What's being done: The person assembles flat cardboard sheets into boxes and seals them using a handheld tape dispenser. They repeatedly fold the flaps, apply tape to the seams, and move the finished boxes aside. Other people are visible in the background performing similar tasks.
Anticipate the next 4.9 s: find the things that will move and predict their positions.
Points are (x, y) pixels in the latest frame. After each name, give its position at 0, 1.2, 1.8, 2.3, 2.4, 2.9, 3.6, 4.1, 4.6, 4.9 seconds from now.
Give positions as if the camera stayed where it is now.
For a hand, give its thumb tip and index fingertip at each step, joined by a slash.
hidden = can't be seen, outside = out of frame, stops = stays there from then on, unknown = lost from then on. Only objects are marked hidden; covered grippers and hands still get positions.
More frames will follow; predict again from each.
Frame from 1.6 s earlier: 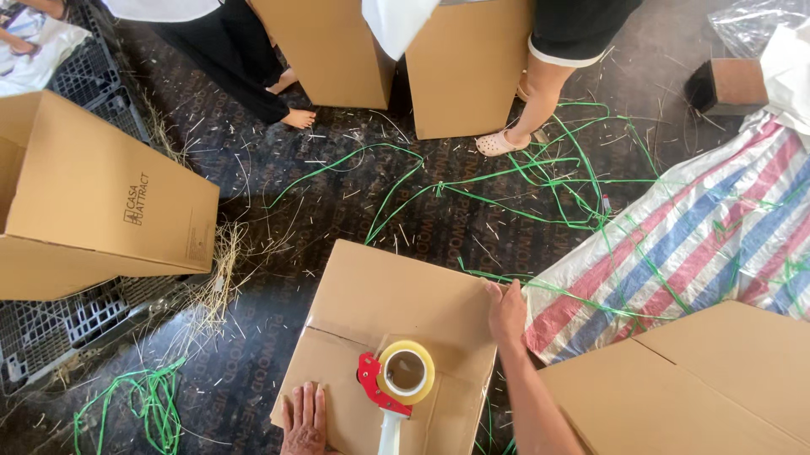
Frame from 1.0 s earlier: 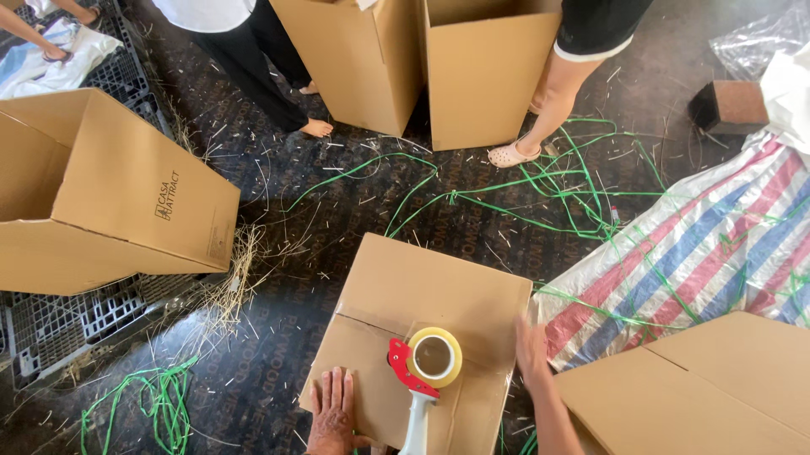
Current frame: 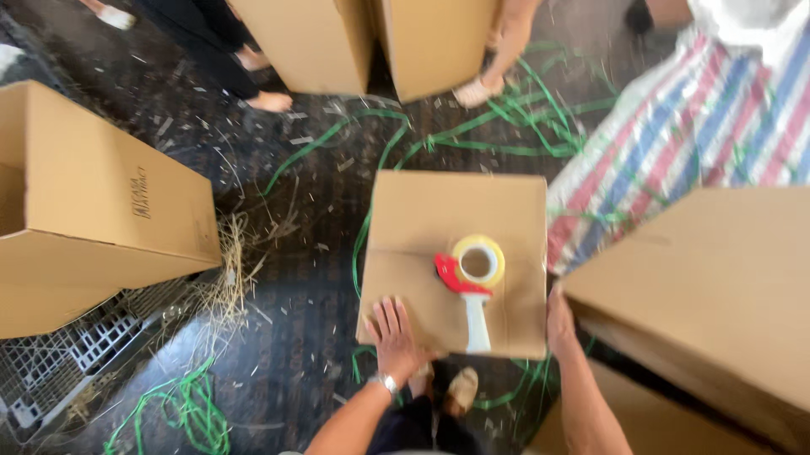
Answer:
taped cardboard box: (456, 263) (460, 241) (467, 244) (470, 252) stops
red and white tape dispenser: (471, 278) (471, 278) (471, 278) (488, 263) (485, 269) (424, 365) (363, 444) (374, 445) (394, 343) (380, 266)
left hand: (439, 351)/(395, 299) (380, 316)/(376, 320) (401, 330)/(384, 319) (383, 363)/(384, 361) (376, 338)/(389, 348) (394, 318)/(404, 319) (371, 385)/(372, 382) (384, 380)/(384, 385) (388, 237)/(384, 240) (398, 194)/(393, 196)
right hand: (560, 285)/(545, 289) (561, 310)/(545, 326) (496, 306)/(510, 308) (473, 290)/(478, 288) (472, 300)/(477, 298) (432, 393)/(440, 386) outside/(403, 450) outside (400, 405)/(408, 403) (384, 318)/(396, 314)

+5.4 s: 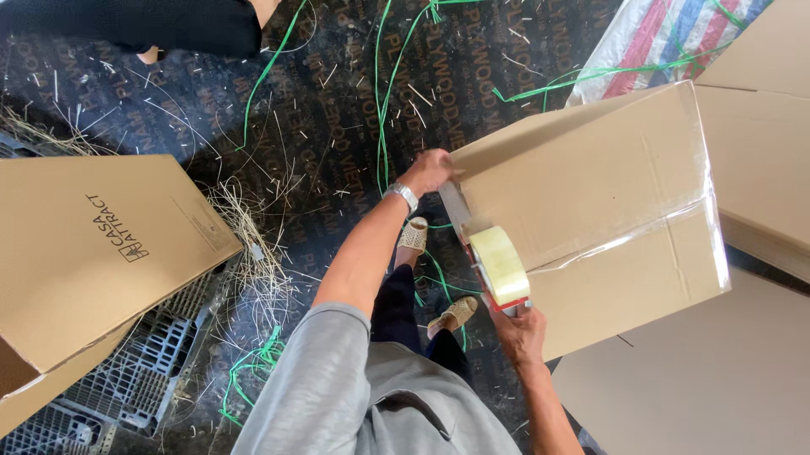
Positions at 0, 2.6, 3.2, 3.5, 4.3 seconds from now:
red and white tape dispenser: (500, 269) (516, 402) (500, 360) (529, 374) (620, 241)
left hand: (463, 171)/(451, 162) (420, 129)/(408, 140) (437, 125)/(418, 140) (438, 125)/(422, 135) (511, 355)/(499, 328)
right hand: (492, 303)/(499, 297) (498, 377)/(499, 370) (482, 361)/(486, 352) (510, 384)/(507, 382) (581, 275)/(577, 273)

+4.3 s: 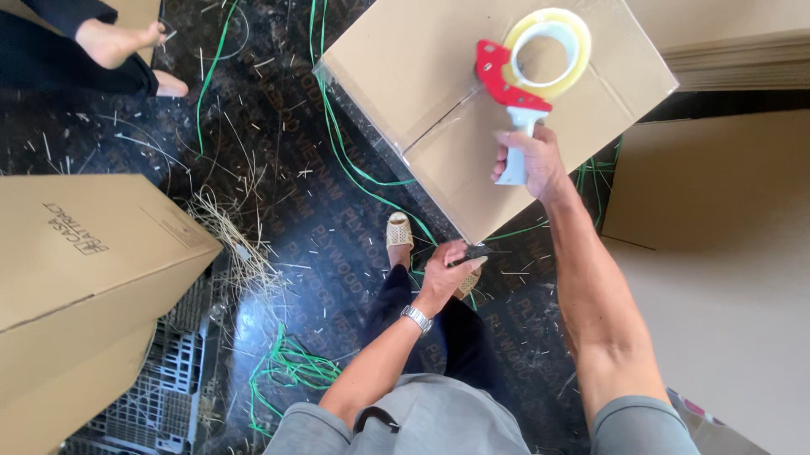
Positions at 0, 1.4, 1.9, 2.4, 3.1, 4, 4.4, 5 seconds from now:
taped cardboard box: (487, 101) (488, 97) (493, 72) (489, 74) (484, 71) (501, 104) (502, 96) (499, 72)
red and white tape dispenser: (529, 78) (549, 89) stops
left hand: (476, 266)/(462, 244) (478, 252)/(473, 246) (437, 242)/(413, 224) (423, 133)/(368, 119) (353, 99)/(325, 70) (460, 207)/(416, 186) (440, 248)/(468, 261) (469, 216)/(473, 211)
right hand: (504, 136)/(503, 139) (474, 233)/(474, 244) (484, 231)/(485, 234) (486, 237)/(486, 234) (493, 238)/(491, 237) (489, 254)/(486, 249) (474, 236)/(474, 232) (484, 238)/(475, 237)

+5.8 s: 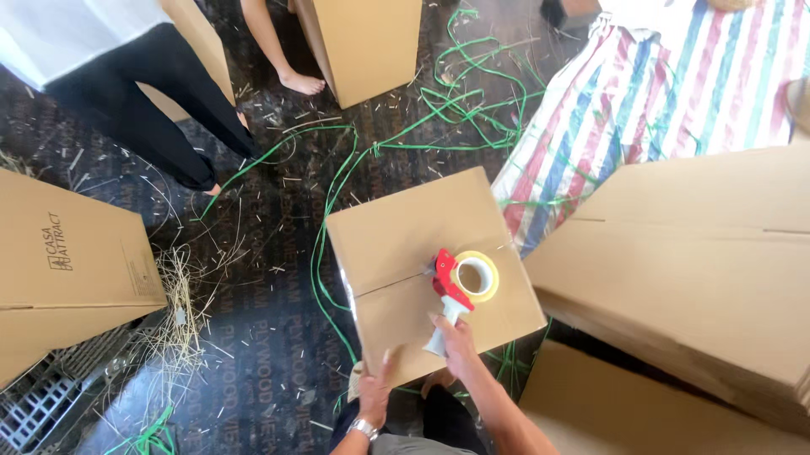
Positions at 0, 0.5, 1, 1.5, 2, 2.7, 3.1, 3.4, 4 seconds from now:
taped cardboard box: (433, 272) (416, 216) (485, 124) (497, 20) (405, 34) stops
red and white tape dispenser: (461, 287) (636, 304) (678, 336) (699, 371) outside outside outside outside outside
foldable plain cardboard box: (683, 253) (683, 253) (683, 253) (683, 253) (683, 253) (683, 253) (691, 198) (678, 181) (515, 191)
left hand: (391, 362)/(380, 348) (364, 276)/(365, 279) (431, 165)/(423, 167) (447, 69)/(435, 53) (606, 220)/(604, 217) (712, 340)/(733, 336) (740, 315)/(740, 279) (703, 271)/(698, 252) (433, 255)/(441, 231)
right hand: (436, 318)/(437, 318) (600, 352)/(600, 347) (621, 366)/(627, 367) (627, 389)/(621, 392) (727, 418)/(719, 418) outside/(797, 384) outside/(801, 385) (799, 375)/(780, 383) (718, 242)/(752, 218)

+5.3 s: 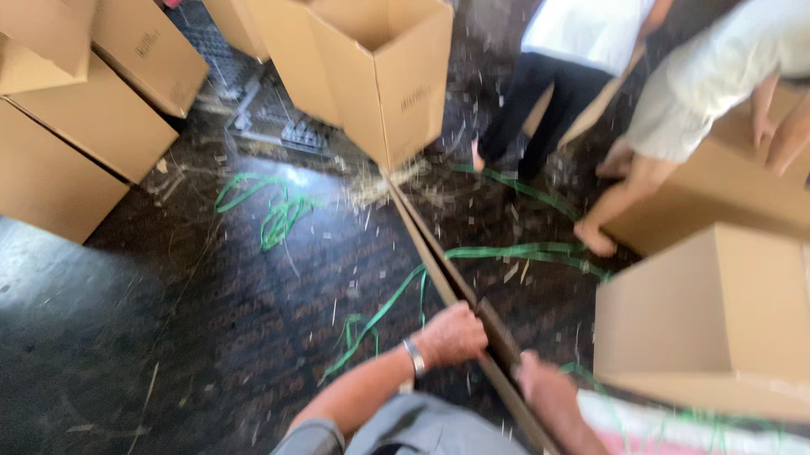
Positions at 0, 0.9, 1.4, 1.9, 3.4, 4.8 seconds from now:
foldable plain cardboard box: (466, 303) (533, 369) (530, 361) (533, 356) (518, 362) (528, 373)
left hand: (479, 351)/(471, 346) (508, 435)/(495, 408) (539, 367)/(556, 328) (612, 278)/(606, 260) (543, 364)/(560, 340) (539, 397)/(546, 351)
right hand: (524, 369)/(536, 359) (660, 401)/(670, 412) (664, 411)/(672, 423) (669, 400)/(680, 416) (677, 391)/(691, 382) (564, 382)/(590, 369)

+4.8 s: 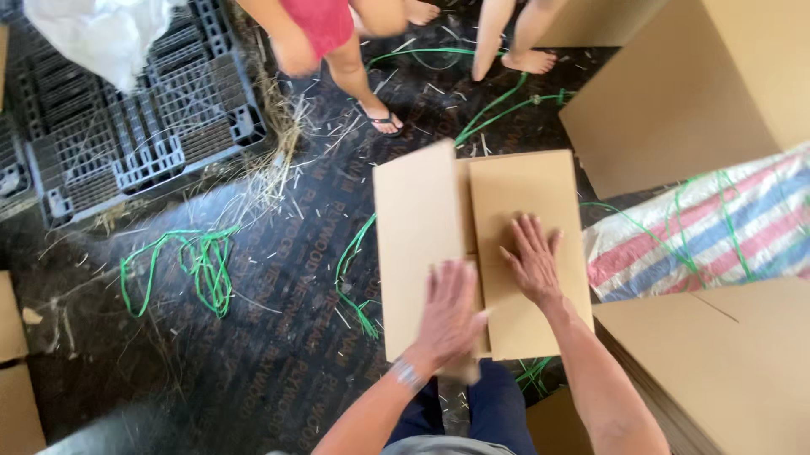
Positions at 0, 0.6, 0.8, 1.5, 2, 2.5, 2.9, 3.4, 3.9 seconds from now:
foldable plain cardboard box: (478, 253) (482, 249) (484, 248) (495, 250) (511, 272) (510, 280) (503, 280) (512, 285) (533, 247)
left hand: (482, 312)/(460, 266) (490, 219)/(477, 167) (487, 192)/(477, 134) (459, 197)/(422, 168) (459, 237)/(417, 225) (463, 233)/(428, 198) (461, 231)/(431, 197) (479, 269)/(490, 239) (497, 253)/(511, 229)
right hand: (504, 253)/(517, 221) (499, 254)/(517, 218) (514, 257)/(535, 228) (600, 260)/(641, 249) (601, 301)/(607, 301) (598, 301)/(619, 311) (566, 289)/(620, 277) (555, 295)/(595, 279) outside

